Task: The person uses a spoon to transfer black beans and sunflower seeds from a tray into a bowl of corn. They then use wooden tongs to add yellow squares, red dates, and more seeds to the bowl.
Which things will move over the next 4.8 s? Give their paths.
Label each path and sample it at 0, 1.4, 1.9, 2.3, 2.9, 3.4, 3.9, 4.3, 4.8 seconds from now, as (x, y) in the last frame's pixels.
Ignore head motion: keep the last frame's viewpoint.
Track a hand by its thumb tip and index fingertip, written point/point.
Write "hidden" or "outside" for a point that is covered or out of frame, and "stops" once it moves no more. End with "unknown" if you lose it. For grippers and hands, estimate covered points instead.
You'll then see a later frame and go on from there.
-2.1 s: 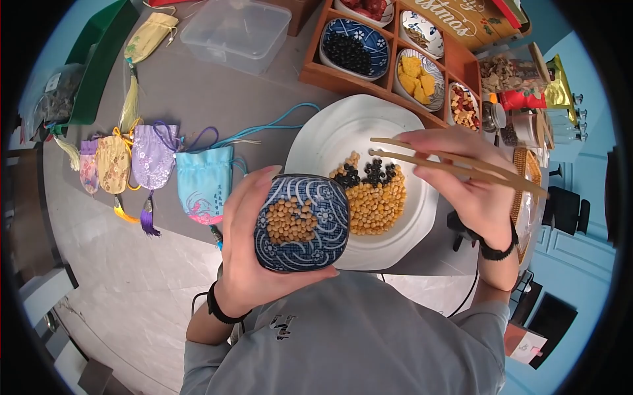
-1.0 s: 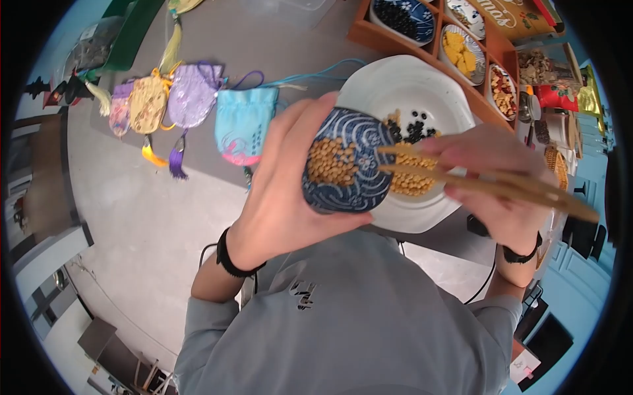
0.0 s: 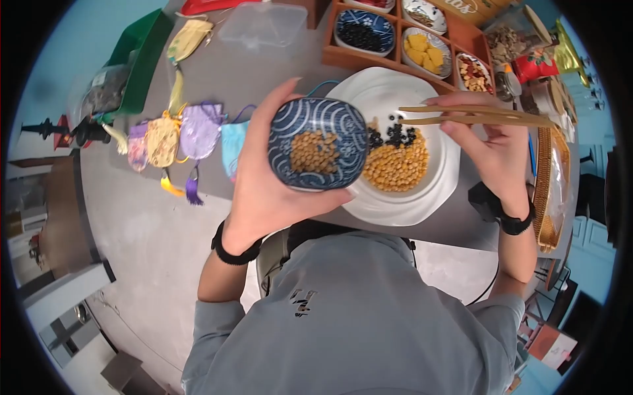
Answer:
wooden tongs: (477, 116) (456, 128) (434, 115) (425, 119) (451, 123) (428, 118) (450, 108) (449, 103) (416, 119)
blue wave-patterned bowl of tan beans: (318, 143) (322, 154) stops
left hand: (343, 194)/(294, 81) (340, 206)/(299, 96) (334, 202)/(299, 96) (329, 201)/(299, 97) stops
right hand: (445, 124)/(440, 109) (415, 147)/(411, 115) (408, 128)/(402, 108) (404, 131)/(399, 112) (406, 144)/(405, 110) (403, 128)/(395, 107) (412, 128)/(404, 104) (408, 121)/(402, 93) (393, 129)/(385, 109)

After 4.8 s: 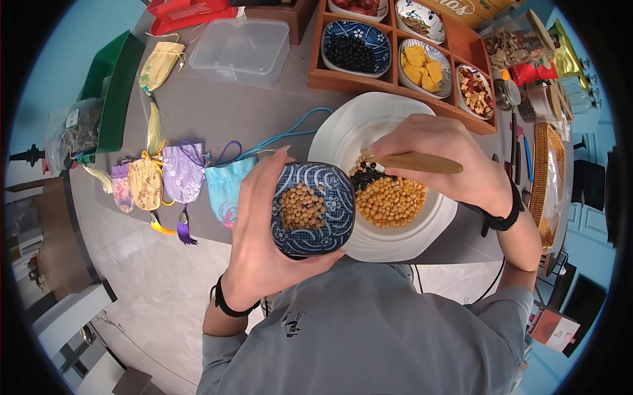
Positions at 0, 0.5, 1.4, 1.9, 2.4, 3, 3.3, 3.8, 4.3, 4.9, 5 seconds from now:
wooden tongs: (417, 162) (456, 188) (413, 171) (459, 208) (418, 163) (460, 158) (470, 179) (420, 176) (434, 169) (481, 175) (478, 173)
right hand: (392, 173)/(383, 152) (402, 210)/(398, 179) (397, 176)/(380, 157) (404, 218)/(399, 188) (393, 174)/(384, 152) (410, 184)/(400, 155) (415, 197)/(411, 169) (395, 190)/(388, 169) (403, 184)/(396, 162) (420, 196)/(412, 159) (413, 197)/(404, 159)

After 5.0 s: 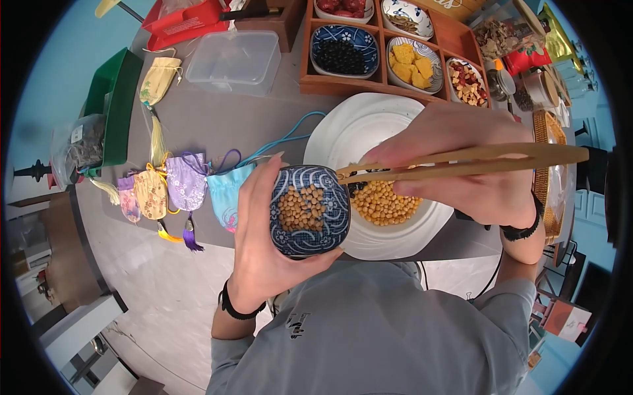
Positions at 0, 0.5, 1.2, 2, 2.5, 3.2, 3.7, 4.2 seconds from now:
wooden tongs: (463, 163) (454, 168) (446, 181) (440, 136) (396, 159) (403, 154) (412, 140) (460, 196)
right hand: (400, 192)/(386, 155) (385, 201)/(372, 170) (376, 213)/(360, 182) (390, 160)/(381, 131) (377, 176)/(364, 156) (383, 169)/(371, 151) (387, 167)/(379, 149) (397, 218)/(391, 187)

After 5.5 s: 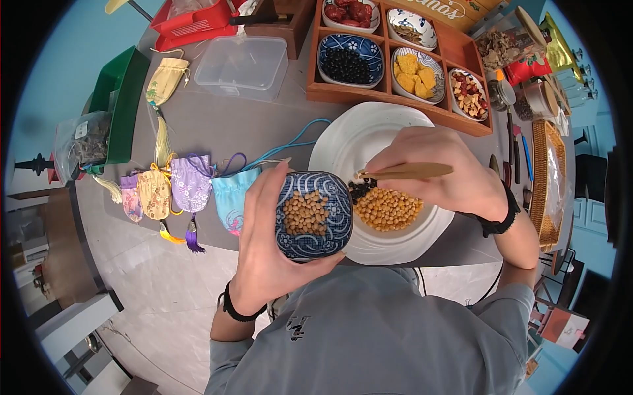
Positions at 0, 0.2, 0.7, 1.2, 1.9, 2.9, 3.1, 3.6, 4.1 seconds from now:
wooden tongs: (408, 171) (442, 161) (431, 162) (408, 170) (414, 183) (417, 176) (407, 185) (404, 187) (446, 211)
right hand: (387, 186)/(376, 167) (401, 187)/(392, 164) (396, 181)/(385, 158) (385, 185)/(375, 165) (387, 197)/(376, 175) (390, 189)/(382, 170) (391, 194)/(378, 177) (390, 194)/(376, 177) (399, 235)/(393, 202)

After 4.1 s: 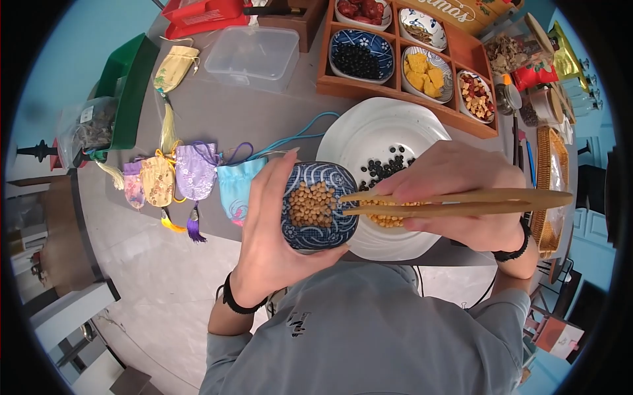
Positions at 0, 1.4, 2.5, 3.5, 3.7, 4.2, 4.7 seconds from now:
wooden tongs: (455, 204) (537, 178) (537, 181) (529, 178) stops
blue wave-patterned bowl of tan beans: (319, 206) (487, 50) (475, 56) (469, 52) stops
blue floral bowl of black beans: (361, 56) (361, 56) (361, 56) (361, 56) (373, 52) (390, 64) (365, 194)
left hand: (333, 241)/(294, 152) (482, 80)/(473, 12) (481, 76)/(457, 30) (384, 83)/(352, 17) (380, 77)/(353, 21) (396, 96)/(382, 30) (360, 224)/(373, 137)
right hand: (408, 227)/(403, 192) (539, 186)/(532, 165) (535, 189)/(530, 169) (530, 185)/(523, 167) (530, 183)/(523, 164) (533, 182)/(527, 163) (533, 183)/(520, 158)

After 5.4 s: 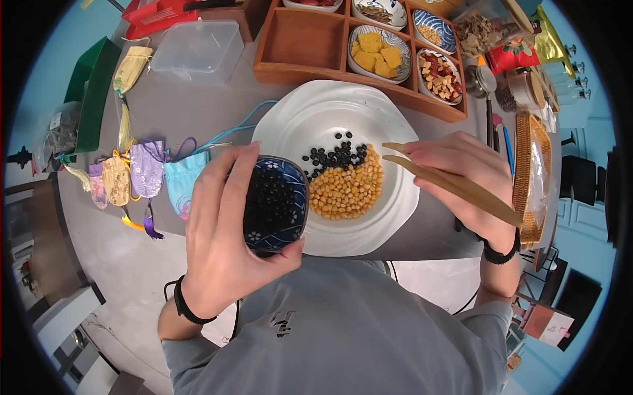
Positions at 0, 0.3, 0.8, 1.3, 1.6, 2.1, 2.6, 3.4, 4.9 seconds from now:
wooden tongs: (451, 183) (423, 146) (397, 142) (401, 200) (406, 191) (393, 134) (412, 180) (353, 173) (345, 153)
left hand: (276, 239)/(254, 146) (281, 242)/(250, 145) (289, 243)/(250, 144) (294, 251)/(248, 146) (294, 249)/(246, 146) (296, 256)/(250, 148) (298, 258)/(247, 147) unknown
right hand: (418, 182)/(419, 157) (388, 153)/(384, 129) (368, 150)/(366, 129) (349, 221)/(344, 179) (353, 213)/(352, 169) (362, 147)/(357, 124) (358, 200)/(354, 164) (335, 182)/(313, 163) (324, 170)/(312, 147)

